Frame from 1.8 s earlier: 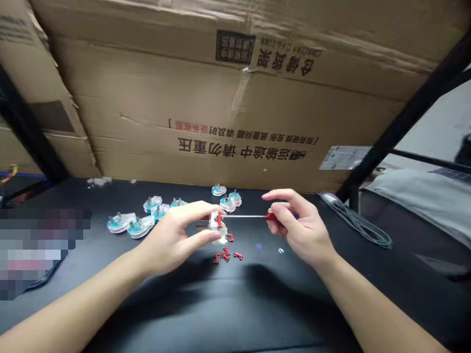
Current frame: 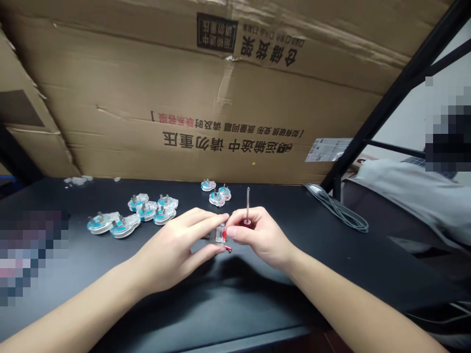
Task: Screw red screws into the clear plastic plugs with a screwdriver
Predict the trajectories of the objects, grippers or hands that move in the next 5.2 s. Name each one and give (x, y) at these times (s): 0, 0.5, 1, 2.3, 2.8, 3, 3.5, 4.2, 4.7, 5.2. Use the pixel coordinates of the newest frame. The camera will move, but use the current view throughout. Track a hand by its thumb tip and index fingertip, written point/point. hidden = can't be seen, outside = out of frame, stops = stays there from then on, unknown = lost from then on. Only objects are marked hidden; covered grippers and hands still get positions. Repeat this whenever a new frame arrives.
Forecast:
screwdriver with red and purple handle: (247, 220) (243, 222) (245, 220) (234, 212) (232, 227) (229, 206) (231, 213) (232, 215) (234, 220) (231, 222)
clear plastic plug with blue insert: (219, 234) (219, 235) (220, 237) (157, 194) stops
clear plastic plug with blue insert: (216, 199) (216, 199) (216, 199) (213, 211) (205, 228) (191, 209) (196, 218) (199, 225) (191, 216) (189, 223)
small red clamp with screws: hidden hidden hidden hidden (208, 222) (194, 196) (197, 203) (200, 207) (200, 215) (199, 215)
left hand: (221, 245)/(232, 221) (221, 245)/(229, 224) (221, 247)/(231, 224) (200, 224)/(204, 195) (204, 233)/(206, 222) (197, 208)/(201, 192) (200, 213)/(205, 199) (199, 214)/(207, 203) (197, 228)/(206, 208) (201, 225)/(201, 224)
right hand: (223, 232)/(226, 235) (221, 243)/(224, 244) (223, 233)/(227, 238) (219, 217)/(225, 213) (223, 234)/(223, 224) (230, 209)/(223, 213) (232, 212)/(226, 216) (233, 214)/(227, 222) (227, 215)/(239, 234) (222, 216)/(247, 237)

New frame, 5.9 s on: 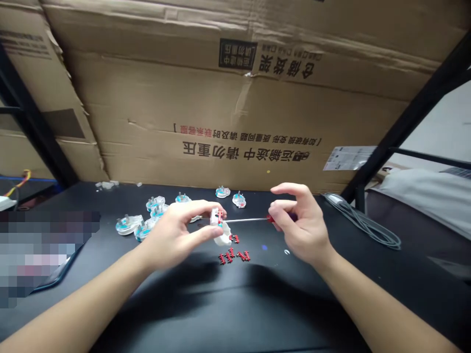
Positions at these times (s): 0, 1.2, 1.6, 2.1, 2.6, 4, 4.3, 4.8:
screwdriver with red and purple handle: (268, 219) (266, 215) (262, 216) (260, 210) (260, 210) (266, 211) (265, 211) (260, 213)
clear plastic plug with blue insert: (220, 225) (217, 217) stops
left hand: (224, 227)/(225, 220) (220, 221)/(221, 207) (217, 218)/(220, 206) (218, 219)/(220, 206) (221, 222)/(223, 210) stops
right hand: (269, 207)/(269, 195) (266, 217)/(277, 200) (263, 217)/(264, 208) (260, 213)/(257, 213) (258, 214)/(254, 214) (272, 205)/(273, 186) (270, 206)/(272, 188) (263, 212)/(261, 196)

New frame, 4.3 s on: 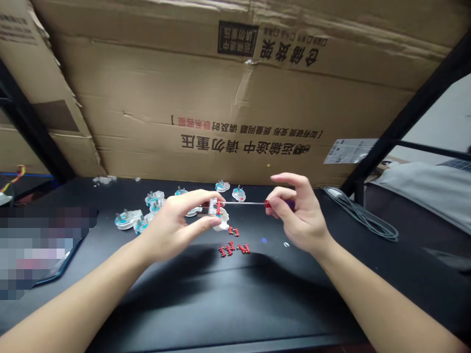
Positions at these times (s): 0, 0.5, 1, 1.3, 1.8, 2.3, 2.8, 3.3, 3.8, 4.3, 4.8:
screwdriver with red and purple handle: (265, 204) (260, 206) (251, 212) (251, 219) (251, 228) (252, 225) (250, 219) (248, 225) (262, 217) (260, 202) (255, 202)
clear plastic plug with blue insert: (218, 212) (216, 212) (217, 210) (232, 228) (233, 226) (234, 227) (238, 227) (236, 227) (235, 225) (192, 222) (185, 218)
small red clamp with screws: (218, 207) (218, 207) (223, 211) (234, 229) (234, 227) (233, 226) (235, 226) (233, 227) (240, 223) (204, 232) (204, 232)
left hand: (219, 216)/(223, 204) (220, 216)/(223, 207) (221, 223)/(226, 199) (228, 237)/(241, 217) (230, 236)/(239, 219) (230, 236)/(237, 225) (231, 236)/(240, 217) (232, 237)/(241, 221) (234, 231)/(235, 212) (195, 227)/(198, 223) (200, 215)/(204, 197)
right hand: (270, 199)/(273, 181) (263, 206)/(261, 189) (249, 216)/(242, 218) (236, 223)/(243, 237) (232, 234)/(240, 245) (234, 236)/(239, 243) (239, 228)/(243, 238) (235, 234)/(242, 245) (239, 231)/(238, 231) (244, 202)/(249, 201) (248, 202)/(251, 204)

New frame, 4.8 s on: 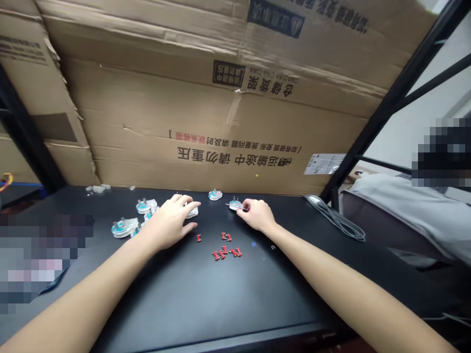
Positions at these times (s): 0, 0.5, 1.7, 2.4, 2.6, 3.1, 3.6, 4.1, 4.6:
screwdriver with red and purple handle: (246, 209) (246, 237) (243, 223) (243, 229) (243, 224) (252, 221) (257, 220) (256, 216) (253, 217)
clear plastic plug with blue insert: (235, 205) (227, 236) (223, 223) (219, 220) (217, 229) (216, 223) (214, 222) (213, 220) (211, 219)
small red clamp with screws: hidden (231, 239) (217, 213) (218, 220) (216, 218) (214, 219) (215, 219) (216, 220) (213, 216)
left hand: (195, 221)/(199, 205) (224, 247)/(227, 231) (216, 219)/(224, 213) (220, 228)/(216, 230) (221, 223)/(210, 238) (216, 227)/(216, 226) (217, 225)/(219, 224) (217, 227)/(218, 227) (215, 225)/(217, 220)
right hand: (239, 210)/(242, 211) (238, 243)/(234, 235) (242, 223)/(236, 233) (237, 224)/(254, 247) (238, 223)/(255, 240) (252, 211)/(250, 203) (262, 216)/(262, 208) (262, 214)/(266, 204) (260, 213)/(262, 203)

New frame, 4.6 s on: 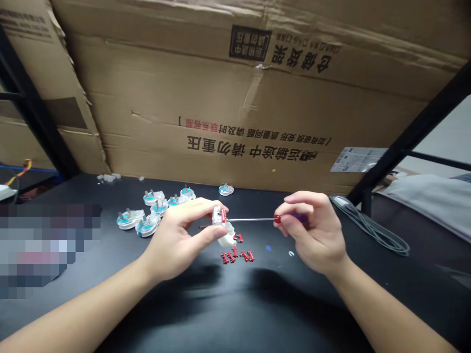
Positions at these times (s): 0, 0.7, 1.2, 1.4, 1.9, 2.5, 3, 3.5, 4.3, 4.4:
screwdriver with red and purple handle: (273, 220) (271, 219) (268, 216) (268, 217) (266, 226) (277, 217) (279, 224) (276, 220) stops
clear plastic plug with blue insert: (222, 224) (220, 222) (224, 224) (224, 225) (221, 229) (226, 229) (230, 234) (225, 227) stops
small red clamp with screws: (223, 215) (220, 212) (221, 214) (221, 216) (226, 228) (228, 221) (231, 224) (227, 220) stops
left hand: (225, 225)/(228, 219) (223, 222)/(225, 214) (226, 224)/(229, 210) (225, 224)/(229, 212) (226, 240)/(235, 224) (231, 229)/(232, 228) (233, 233)/(235, 230) (230, 231)/(232, 222) stops
right hand: (283, 215)/(286, 203) (273, 223)/(274, 211) (272, 223)/(261, 219) (272, 222)/(260, 220) (265, 221)/(263, 234) (281, 208)/(278, 204) (285, 206)/(279, 194) (279, 207)/(279, 193) (282, 215)/(295, 195) (282, 213)/(288, 196)

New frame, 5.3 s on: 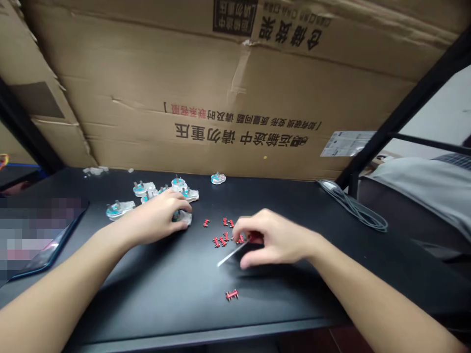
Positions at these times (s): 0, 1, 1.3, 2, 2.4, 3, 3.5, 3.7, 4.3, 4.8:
screwdriver with red and purple handle: (246, 243) (257, 195) (249, 207) (258, 212) (252, 220) (260, 208) (267, 207) (265, 206) (264, 204) (265, 209)
clear plastic plug with blue insert: (218, 178) (216, 181) (206, 194) (217, 210) (207, 206) (213, 206) (213, 210) (213, 208) (209, 199) (208, 202)
left hand: (190, 221)/(191, 215) (219, 184)/(219, 178) (204, 202)/(210, 191) (214, 212)/(224, 191) (206, 219)/(221, 202) (213, 204)/(218, 195) (213, 207)/(220, 200) (214, 206)/(217, 196) (208, 211)/(215, 193) (207, 214)/(215, 195)
right hand: (239, 270)/(238, 247) (253, 194)/(253, 204) (249, 203)/(248, 215) (254, 210)/(256, 224) (244, 214)/(253, 236) (256, 206)/(256, 201) (263, 213)/(280, 192) (270, 198)/(270, 178) (268, 200)/(276, 180) (272, 202)/(277, 179)

